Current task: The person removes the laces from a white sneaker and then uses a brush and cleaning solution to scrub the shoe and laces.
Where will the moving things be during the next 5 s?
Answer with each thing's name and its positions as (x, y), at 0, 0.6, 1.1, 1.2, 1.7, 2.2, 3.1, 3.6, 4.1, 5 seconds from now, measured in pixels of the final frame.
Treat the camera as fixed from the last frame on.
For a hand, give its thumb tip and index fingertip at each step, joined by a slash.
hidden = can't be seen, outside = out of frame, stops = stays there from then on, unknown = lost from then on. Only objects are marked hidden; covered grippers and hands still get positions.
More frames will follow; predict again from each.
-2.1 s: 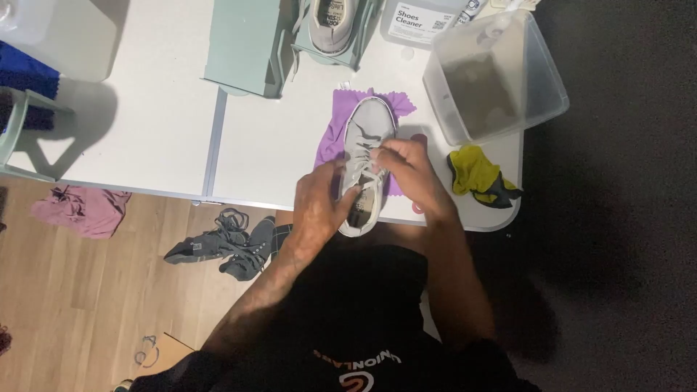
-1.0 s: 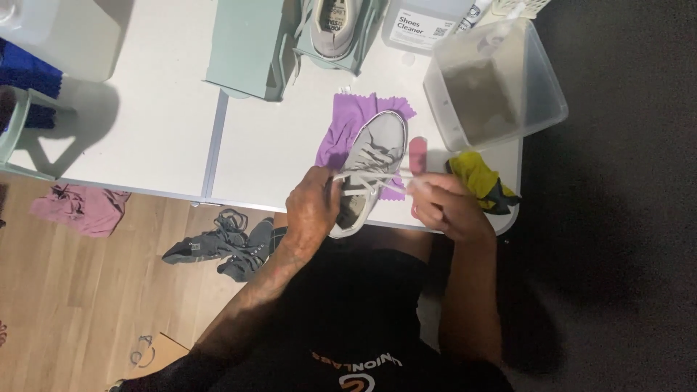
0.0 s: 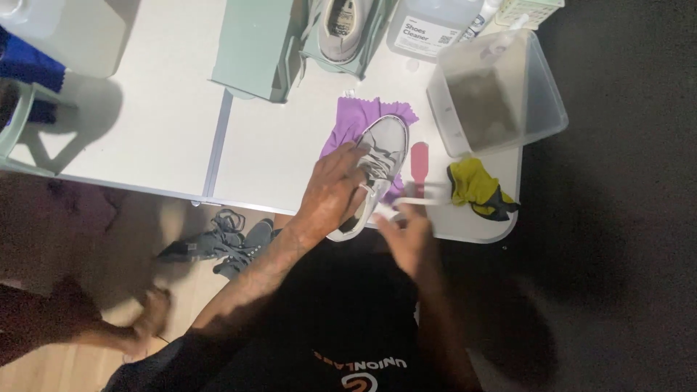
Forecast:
white sneaker: (372, 174) (364, 173) (365, 180) (364, 178) (361, 178) (359, 172) (360, 168) (361, 174) (355, 172) (361, 176)
white shoelace: (394, 192) (368, 176) (324, 155) (290, 145) (358, 170) (358, 170) (355, 189) (356, 181) (365, 172) (383, 183)
left hand: (368, 186)/(363, 184) (357, 218)/(366, 193) (264, 114)/(244, 59) (204, 94)/(191, 58) (335, 204)/(313, 172) (353, 204)/(348, 212) (358, 208)/(347, 208) (337, 198)/(335, 189) (331, 191)/(328, 195) (337, 187)/(333, 191)
right hand: (372, 223)/(394, 209) (366, 213)/(404, 171) (370, 220)/(404, 175) (371, 218)/(400, 175) (399, 202)/(404, 223) (375, 192)/(369, 189) (353, 172)/(345, 174) (359, 172)/(350, 171) (398, 170)/(382, 178) (446, 206)/(425, 202)

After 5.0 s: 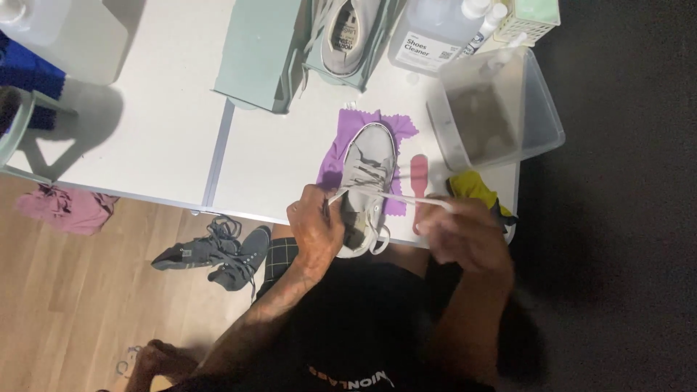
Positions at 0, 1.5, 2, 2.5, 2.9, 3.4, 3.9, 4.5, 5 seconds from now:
white shoelace: (387, 195) (389, 191) (380, 181) (400, 182) (401, 201) (364, 179) (355, 172) (371, 176) (397, 171)
left hand: (339, 197)/(335, 202) (372, 199)/(380, 189) (351, 202)/(351, 166) (336, 199)/(340, 162) (378, 196)/(378, 149) (342, 190)/(342, 176) (339, 198)/(338, 196) (338, 200)/(343, 196) (336, 200)/(337, 200)
right hand: (449, 219)/(428, 215) (395, 197)/(396, 182) (388, 171)/(386, 194) (494, 187)/(441, 128) (409, 272)/(384, 255) (377, 181)/(368, 163) (365, 171)/(359, 172) (384, 182)/(373, 184) (487, 162)/(482, 166)

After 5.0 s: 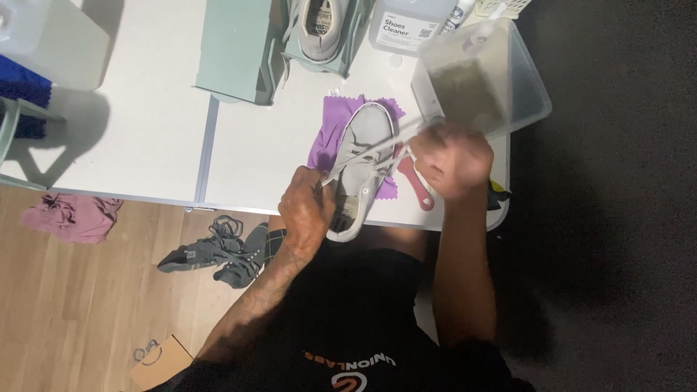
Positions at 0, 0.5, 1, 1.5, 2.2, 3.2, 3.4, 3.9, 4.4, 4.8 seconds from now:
white shoelace: (379, 150) (379, 159) (408, 180) (333, 187) (347, 192) (352, 167) (348, 179) (349, 189) (342, 154) (360, 171)
left hand: (325, 187)/(325, 186) (322, 185)/(320, 185) (346, 187)/(346, 144) (290, 221)/(284, 220) (314, 185)/(332, 171) (332, 132)/(339, 120) (342, 143)/(356, 142) (359, 146)/(368, 153) (304, 104)/(309, 91) (352, 171)/(355, 170)
right hand: (467, 134)/(462, 137) (447, 173)/(411, 147) (483, 206)/(459, 205) (410, 190)/(394, 153) (337, 262)/(315, 226) (360, 210)/(376, 170) (357, 208)/(375, 169) (359, 207)/(374, 168) (358, 206)/(371, 163) (357, 204)/(368, 170)

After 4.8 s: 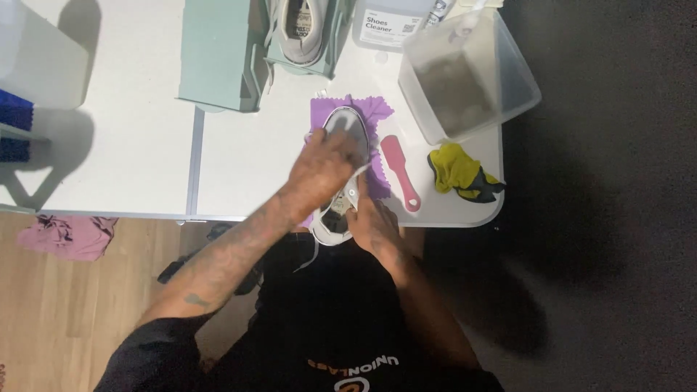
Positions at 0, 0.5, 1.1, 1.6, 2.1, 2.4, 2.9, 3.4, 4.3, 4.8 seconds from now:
white sneaker: (341, 177) (339, 173) (342, 162) (336, 171) (333, 171) (342, 174) (338, 170) (342, 174) (354, 173) (349, 179)
white shoelace: (351, 174) (294, 159) (335, 174) (336, 205) (336, 162) (340, 168) (348, 158) (364, 162) (415, 183) (320, 199)
left hand: (343, 175)/(345, 173) (185, 131)/(130, 113) (347, 228)/(330, 232) (337, 207)/(317, 169) (310, 194)/(314, 173) (315, 195)/(318, 172) (309, 196)/(311, 172) (315, 195)/(315, 171) (342, 184)/(364, 136) (275, 262)/(275, 232)
right hand: (349, 208)/(360, 172) (342, 200)/(361, 168) (356, 164)/(358, 146) (335, 169)/(328, 158) (353, 144)/(343, 141) (346, 163)/(347, 160) (410, 158)/(389, 153) (475, 181)/(442, 137) (531, 198)/(518, 204) (406, 147)/(414, 173)

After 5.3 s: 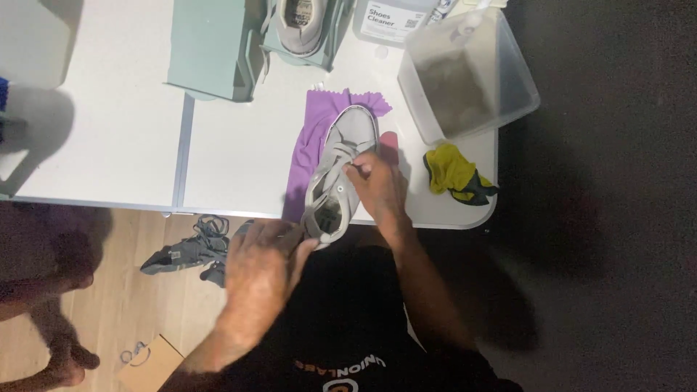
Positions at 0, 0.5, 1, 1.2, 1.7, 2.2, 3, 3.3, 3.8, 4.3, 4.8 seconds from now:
white sneaker: (343, 174) (340, 161) (327, 163) (328, 163) (328, 144) (329, 138) (335, 153) (336, 153) (335, 156) (335, 156) (332, 169)
white shoelace: (340, 166) (348, 158) (339, 160) (340, 162) (350, 152) (385, 142) (416, 123) (449, 144) (346, 271) (266, 176) (304, 162)
left hand: (318, 244)/(304, 233) (341, 211)/(335, 190) (327, 215)/(330, 196) (320, 213)/(321, 195) (312, 196)/(313, 179) (315, 184)/(310, 163) (334, 187)/(323, 178) (347, 187)/(322, 177) (360, 227)/(367, 218) (179, 236)/(191, 204) (298, 192)/(285, 164)
right hand: (346, 168)/(354, 167) (362, 159)/(361, 169) (354, 157)/(350, 160) (358, 157)/(351, 166) (375, 165)/(372, 166) (513, 216)/(479, 72) (511, 91)/(555, 54) (632, 85)/(631, 74) (399, 293)/(382, 260) (382, 188)/(379, 165) (363, 138)/(351, 127)

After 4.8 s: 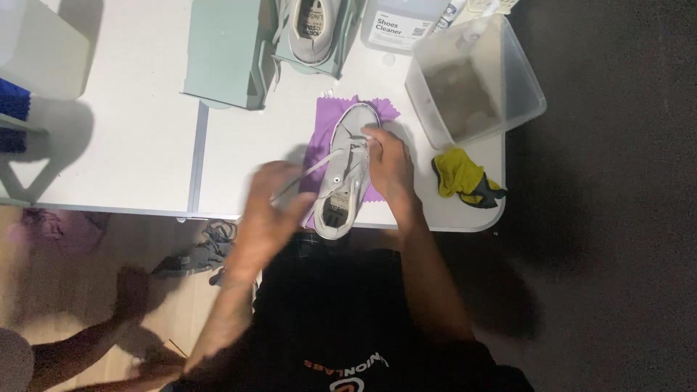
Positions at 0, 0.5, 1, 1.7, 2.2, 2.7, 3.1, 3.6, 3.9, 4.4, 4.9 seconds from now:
white sneaker: (346, 171) (347, 172) (342, 168) (314, 164) (303, 169) (314, 172) (317, 181) (320, 178) (314, 182) (312, 189) (309, 182)
white shoelace: (318, 166) (344, 159) (361, 150) (378, 155) (429, 189) (383, 178) (368, 186) (338, 159) (351, 168) (363, 175) (309, 151)
left hand: (313, 194)/(301, 167) (340, 182)/(338, 161) (294, 165)/(298, 166) (253, 152)/(257, 152) (253, 158)/(261, 161) (287, 182)/(289, 181) (312, 164)/(328, 149) (280, 114)/(284, 108) (308, 162)/(308, 141) (311, 167)/(319, 170) (186, 140)/(174, 121)
right hand: (374, 142)/(363, 131) (355, 153)/(355, 150) (407, 139)/(403, 150) (581, 249)/(531, 238) (526, 227)/(493, 158) (396, 195)/(403, 166) (321, 206)/(352, 156) (334, 221)/(345, 169) (335, 216)/(341, 169) (334, 220)/(341, 174) (334, 214)/(344, 170)

